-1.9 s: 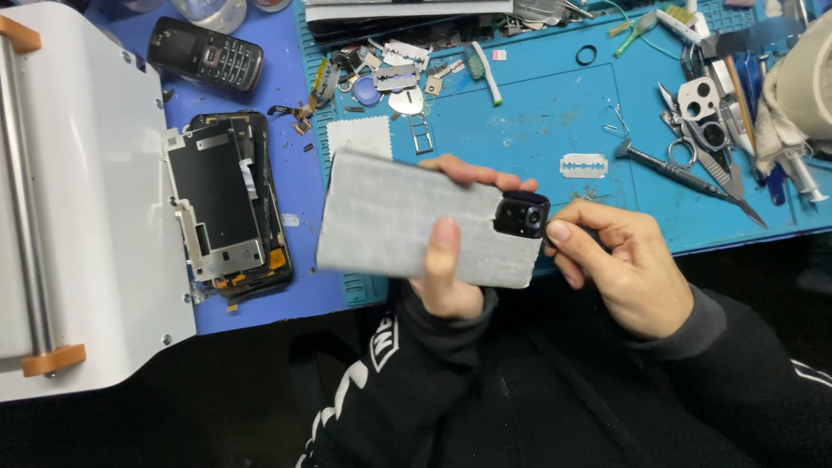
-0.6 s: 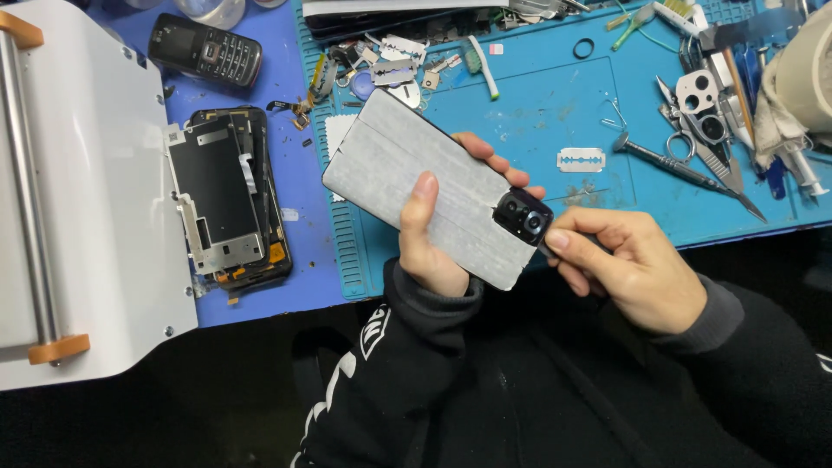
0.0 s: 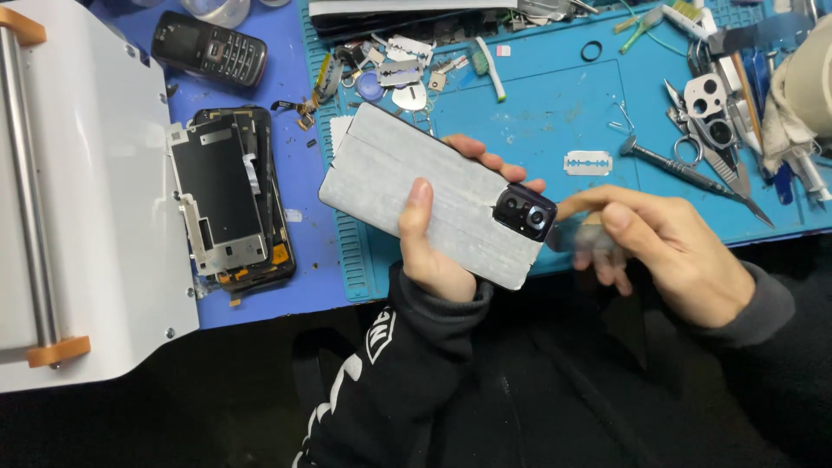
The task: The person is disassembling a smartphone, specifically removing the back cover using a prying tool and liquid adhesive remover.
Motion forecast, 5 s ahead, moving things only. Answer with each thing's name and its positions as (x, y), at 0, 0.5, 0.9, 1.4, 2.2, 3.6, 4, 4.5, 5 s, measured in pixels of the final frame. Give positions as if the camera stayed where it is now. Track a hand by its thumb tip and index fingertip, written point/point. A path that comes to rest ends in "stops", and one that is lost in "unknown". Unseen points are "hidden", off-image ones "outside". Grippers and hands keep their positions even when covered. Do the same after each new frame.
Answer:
smartphone with gray back cover: (435, 198) (442, 217) (442, 240) (433, 219) (439, 234) (435, 207) (436, 201) (436, 198) (426, 204)
thin bluish pry tool: (572, 235) (556, 237) (558, 234) (554, 233) (557, 217) (599, 220) (600, 215) (596, 220) (563, 218)
left hand: (421, 185)/(474, 144) (462, 221)/(487, 172) (467, 238)/(475, 189) (454, 228)/(465, 175) (473, 220)/(471, 174) (465, 219)/(471, 167) (465, 212)/(473, 162) (462, 205)/(481, 155) (409, 196)/(449, 153)
right hand: (597, 213)/(560, 221) (559, 232)/(563, 260) (561, 223)/(553, 245) (557, 219)/(547, 240) (560, 205)/(551, 224) (562, 200)/(552, 218) (564, 198)/(553, 215) (561, 203)/(550, 217) (581, 203)/(546, 218)

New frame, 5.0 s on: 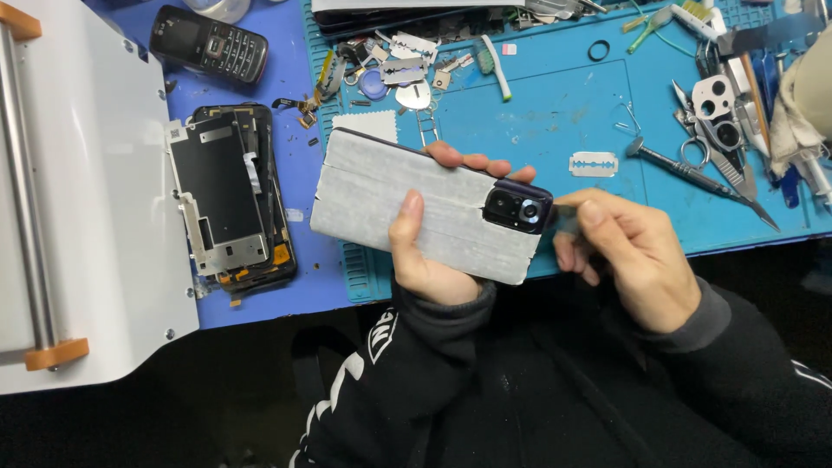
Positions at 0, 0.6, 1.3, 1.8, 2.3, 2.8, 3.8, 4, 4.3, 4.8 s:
smartphone with gray back cover: (429, 207) (426, 200) (437, 211) (400, 213) (453, 220) (563, 182) (531, 197) (533, 195) (532, 186) (528, 178)
thin bluish pry tool: (567, 222) (587, 232) (607, 238) (620, 156) hidden hidden hidden hidden hidden hidden
left hand: (413, 199)/(453, 155) (430, 202)/(469, 161) (415, 211)/(465, 160) (382, 203)/(399, 143) (499, 219)/(447, 151) (453, 314)/(345, 214) (437, 282)/(441, 262) (435, 272)/(428, 261) (432, 263)/(438, 229) (421, 257)/(439, 224)
right hand: (585, 207)/(550, 222) (555, 229)/(552, 255) (572, 228)/(569, 255) (604, 203)/(637, 121) (556, 291)/(534, 145) (668, 174)/(586, 105) (613, 176)/(574, 124) (611, 176)/(574, 122) (597, 162)/(567, 123) (547, 186)/(566, 105)

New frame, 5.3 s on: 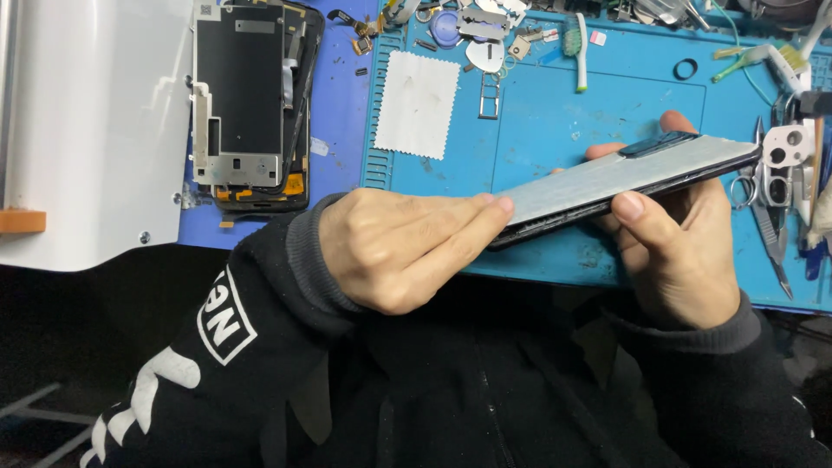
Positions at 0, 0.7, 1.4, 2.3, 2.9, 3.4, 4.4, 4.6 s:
smartphone with gray back cover: (615, 186) (616, 187) (614, 181) (603, 222) (593, 232) (597, 226) (607, 223) (603, 222)
left hand: (460, 225)/(494, 200) (467, 233)/(504, 190) (573, 219)/(588, 161) (505, 296)/(488, 191) (479, 299)/(474, 186) (485, 301)/(474, 186) (540, 321)/(537, 151) (545, 303)/(551, 166)
right hand: (625, 199)/(662, 121) (616, 198)/(663, 113) (611, 206)/(653, 111) (576, 278)/(683, 126) (563, 290)/(687, 143) (581, 287)/(690, 121) (578, 291)/(686, 110) (571, 288)/(684, 109)

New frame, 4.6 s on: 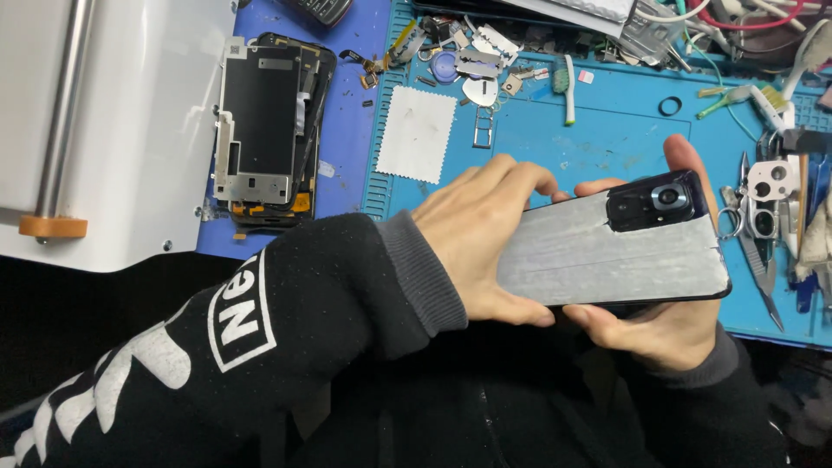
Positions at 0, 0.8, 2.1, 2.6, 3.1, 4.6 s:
smartphone with gray back cover: (602, 243) (586, 265) (548, 227) (532, 239) (527, 234) (511, 241)
thin bluish pry tool: hidden hidden (660, 229) (628, 227) hidden (619, 288)
double-edge razor blade: hidden hidden (639, 213) (620, 225) (623, 263) (623, 263)
left hand: (548, 320)/(553, 191) (529, 321)/(541, 201) (529, 235)/(552, 225) (547, 250)/(526, 250) (573, 244)/(529, 233) (513, 242)/(527, 240)
right hand: (573, 306)/(676, 140) (562, 322)/(672, 164) (703, 254)/(726, 222) (644, 259)/(633, 219) (680, 267)/(679, 221) (652, 311)/(662, 276)

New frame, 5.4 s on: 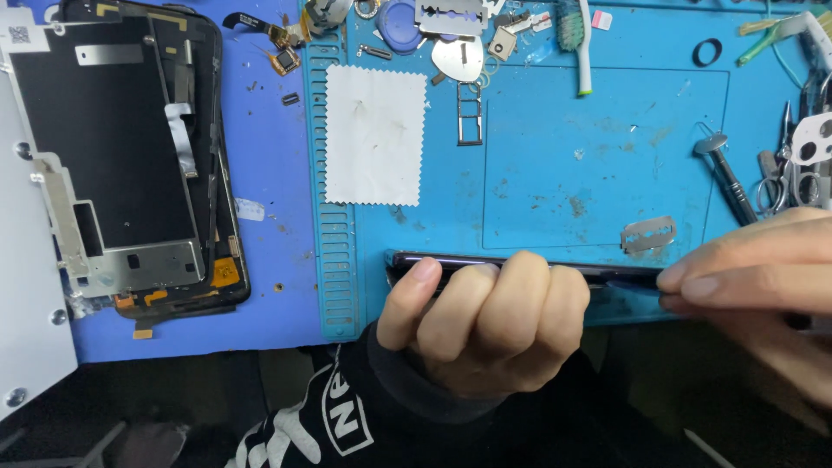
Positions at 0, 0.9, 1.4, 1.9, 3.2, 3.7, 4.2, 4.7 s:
smartphone with gray back cover: (530, 273) (528, 277) (533, 277) (536, 281) (568, 259) (581, 237) stops
thin bluish pry tool: (637, 286) (642, 288) hidden hidden (657, 252) (737, 166) (740, 164) (742, 158)
left hand: (540, 278)/(559, 273) (546, 293)/(555, 286) (545, 290)/(557, 285) (541, 291)/(559, 286) (570, 269)/(595, 273) (607, 248)/(629, 211) (596, 226)/(624, 192) (598, 224)/(631, 201)
right hand: (682, 303)/(697, 280) (670, 305)/(674, 277) (638, 301)/(643, 263) (638, 313)/(640, 280) (695, 251)/(690, 210) (699, 194)/(740, 117) (682, 190)/(733, 100) (678, 195)/(700, 106)

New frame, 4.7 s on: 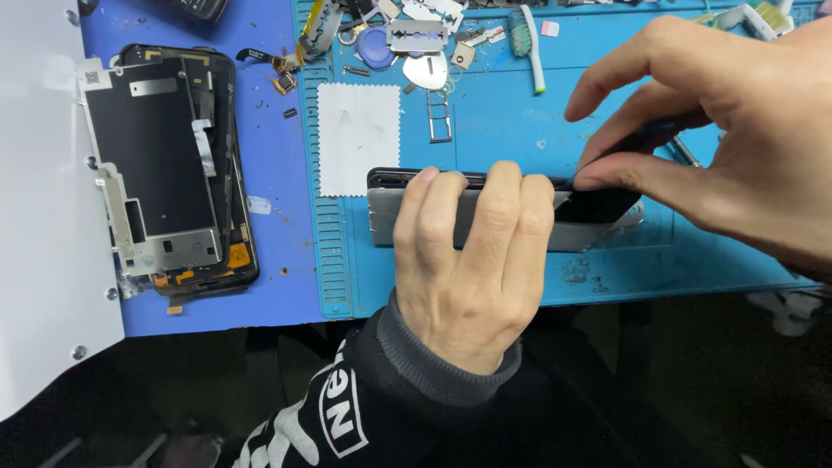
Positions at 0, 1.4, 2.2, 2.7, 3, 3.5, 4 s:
thin bluish pry tool: (637, 140) (578, 171) (582, 175) (591, 171) (609, 172) (594, 187) (617, 185)
right hand: (591, 176)/(581, 103) (585, 160)/(572, 147) (603, 157)/(577, 146) (616, 150)/(595, 142) (648, 156)/(619, 149) (609, 175)/(597, 159) (638, 180)/(618, 166)

